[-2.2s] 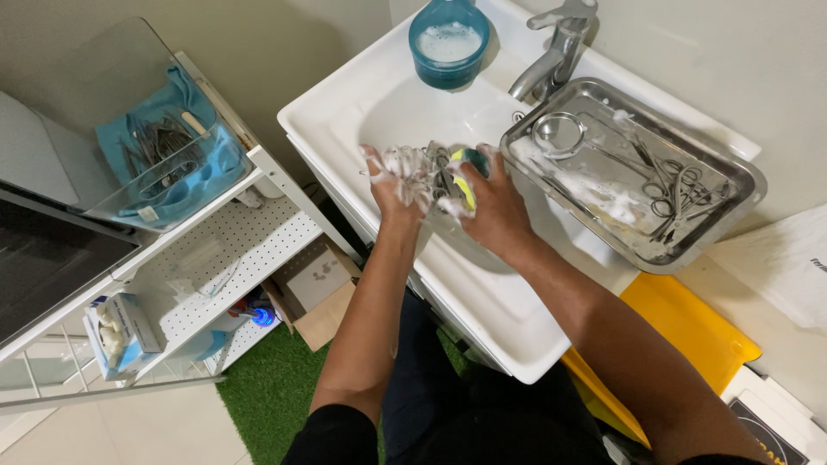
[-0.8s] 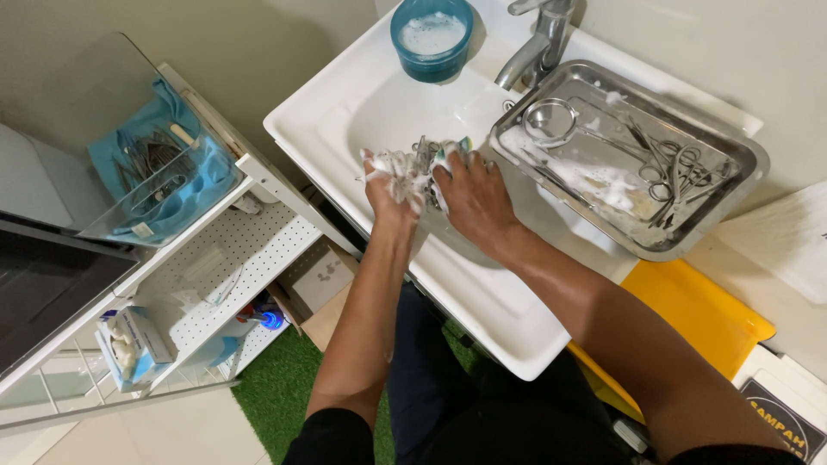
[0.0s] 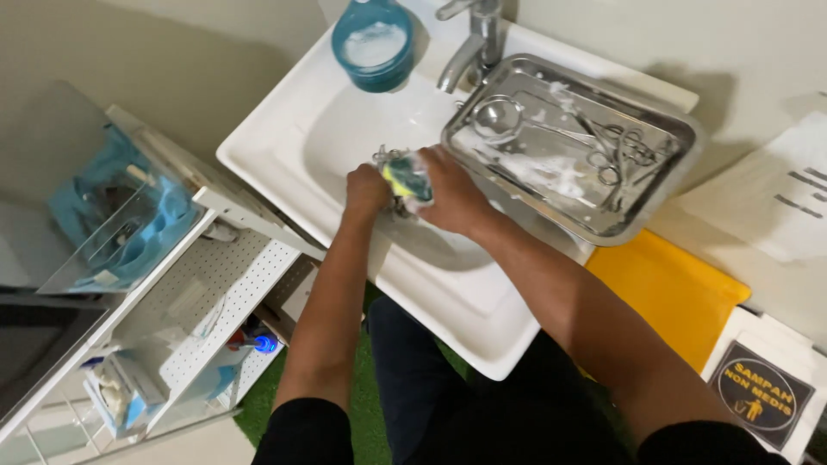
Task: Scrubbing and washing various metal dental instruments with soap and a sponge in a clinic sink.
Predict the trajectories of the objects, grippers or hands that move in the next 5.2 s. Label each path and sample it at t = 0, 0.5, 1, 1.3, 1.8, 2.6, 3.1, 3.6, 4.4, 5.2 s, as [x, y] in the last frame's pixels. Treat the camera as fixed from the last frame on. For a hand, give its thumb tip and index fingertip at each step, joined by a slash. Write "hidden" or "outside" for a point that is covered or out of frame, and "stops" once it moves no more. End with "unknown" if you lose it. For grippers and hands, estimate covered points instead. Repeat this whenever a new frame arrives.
yellow and green sponge: [406, 178] [519, 94] [648, 81] [654, 79] [688, 55] [436, 92] [434, 115] [448, 169] [454, 184] [416, 137]
curved metal forceps: [455, 217] hidden hidden hidden hidden [415, 163] [400, 167] [405, 170] [411, 194] [394, 191]
left hand: [386, 187]/[377, 182] [466, 151]/[483, 133] [618, 188]/[605, 182] [599, 185]/[598, 183] [557, 163]/[566, 159] [408, 221]/[413, 180] [408, 201]/[405, 182] [407, 209]/[404, 186] [409, 209]/[420, 191] [388, 214]/[386, 178]
right hand: [415, 207]/[421, 158] [526, 110]/[541, 80] [661, 79]/[656, 68] [667, 79]/[664, 69] [702, 59]/[703, 41] [448, 135]/[438, 117] [432, 128]/[428, 91] [459, 165]/[448, 149] [448, 165]/[444, 159] [432, 174]/[418, 159]

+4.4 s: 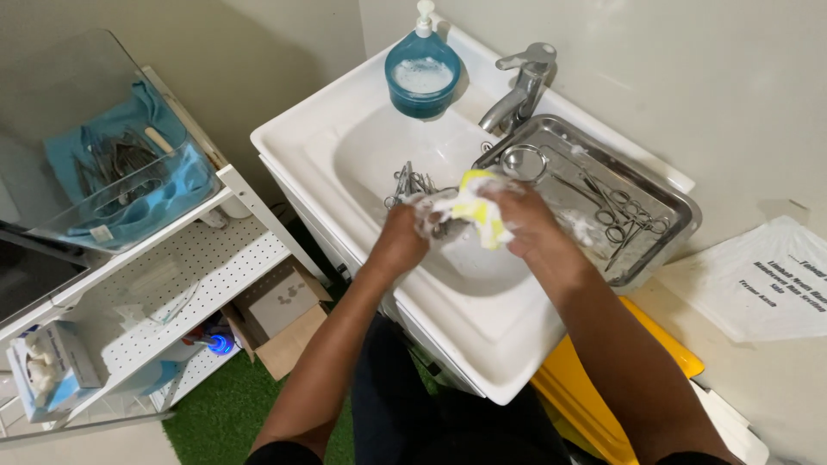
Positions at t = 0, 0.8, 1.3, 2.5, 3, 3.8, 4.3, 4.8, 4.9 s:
yellow and green sponge: [479, 207] [459, 156] [439, 193] [442, 182] [449, 166] [414, 206] [424, 204] [433, 225] [433, 228]
curved metal forceps: [439, 207] [425, 200] [420, 182] [413, 181] [415, 202] [392, 210] [396, 190] [406, 182] [404, 181]
left hand: [435, 220]/[448, 206] [413, 221]/[420, 187] [415, 218]/[421, 197] [425, 214]/[438, 199] [415, 215]/[416, 187] [391, 204]/[407, 204] [398, 182]/[415, 175] [400, 157]/[433, 166] [398, 157]/[430, 170]
right hand: [479, 188]/[474, 183] [464, 193]/[456, 176] [440, 222]/[436, 188] [443, 189]/[443, 164] [460, 185]/[458, 145] [431, 245]/[413, 217] [439, 247]/[419, 220] [432, 248]/[429, 200] [443, 245]/[434, 209]

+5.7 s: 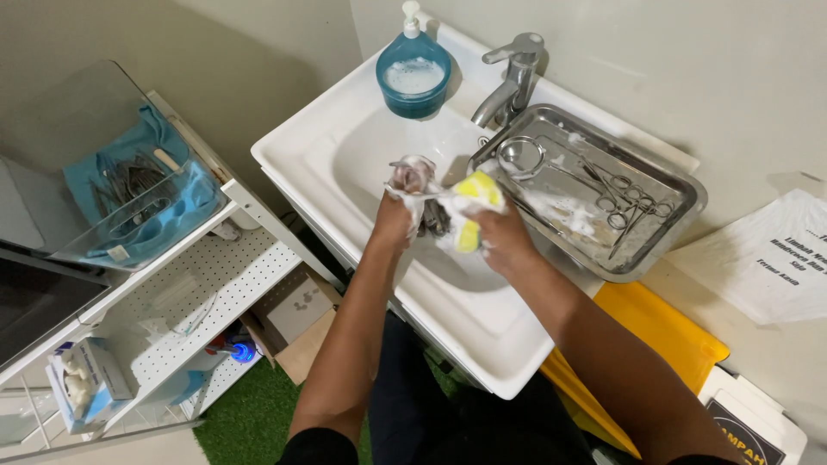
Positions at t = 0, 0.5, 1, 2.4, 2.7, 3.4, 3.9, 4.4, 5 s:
yellow and green sponge: [474, 207] [487, 186] [502, 177] [466, 182] [439, 200] [437, 201] [473, 171] [475, 169] [481, 184]
curved metal forceps: [424, 195] [433, 202] [419, 202] [407, 176] [391, 172] [387, 173] [397, 179] [414, 195] [411, 184]
left hand: [421, 176]/[424, 167] [443, 221]/[451, 197] [424, 201]/[437, 191] [438, 207]/[447, 201] [438, 209]/[445, 199] [408, 237]/[411, 221] [430, 215]/[429, 193] [413, 214]/[416, 189] [409, 198]/[404, 177]
right hand: [464, 209]/[465, 187] [479, 201]/[492, 159] [498, 185]/[521, 163] [482, 174]/[474, 154] [445, 206]/[432, 182] [447, 202]/[439, 186] [482, 168]/[471, 155] [483, 171]/[476, 139] [484, 188]/[489, 158]

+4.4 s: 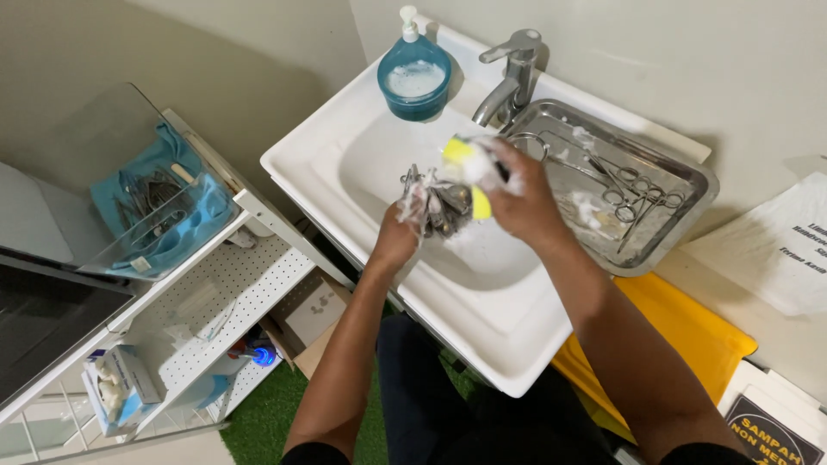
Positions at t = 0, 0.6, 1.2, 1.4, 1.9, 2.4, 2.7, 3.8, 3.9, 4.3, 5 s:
yellow and green sponge: [470, 173] [479, 187] [474, 187] [474, 188] [479, 188] [471, 193] [509, 169] [673, 160] [680, 156] [666, 159] [637, 165]
curved metal forceps: [416, 200] [412, 189] [407, 180] [409, 184] [414, 186] hidden hidden hidden hidden hidden hidden
bunch of metal scissors and clamps: [633, 195] [633, 195] [633, 195] [633, 195] [633, 195] [633, 195] [633, 195] [621, 186] [615, 187] [558, 200] [555, 212]
left hand: [415, 219]/[418, 195] [410, 204]/[405, 183] [414, 187]/[422, 164] [401, 162]/[416, 165] [425, 209]/[421, 208] [413, 198]/[406, 199] [432, 170]/[429, 166] [574, 176]/[563, 173] [561, 177]/[552, 175] [524, 201]/[527, 195] [517, 226]/[543, 190]
right hand: [478, 174]/[470, 143] [482, 191]/[486, 160] [479, 195]/[481, 160] [479, 198]/[481, 163] [482, 193]/[484, 161] [473, 202]/[482, 167] [514, 179]/[529, 140] [699, 144]/[680, 132] [714, 138]/[691, 124] [690, 212]/[678, 146] [654, 149]/[638, 137]

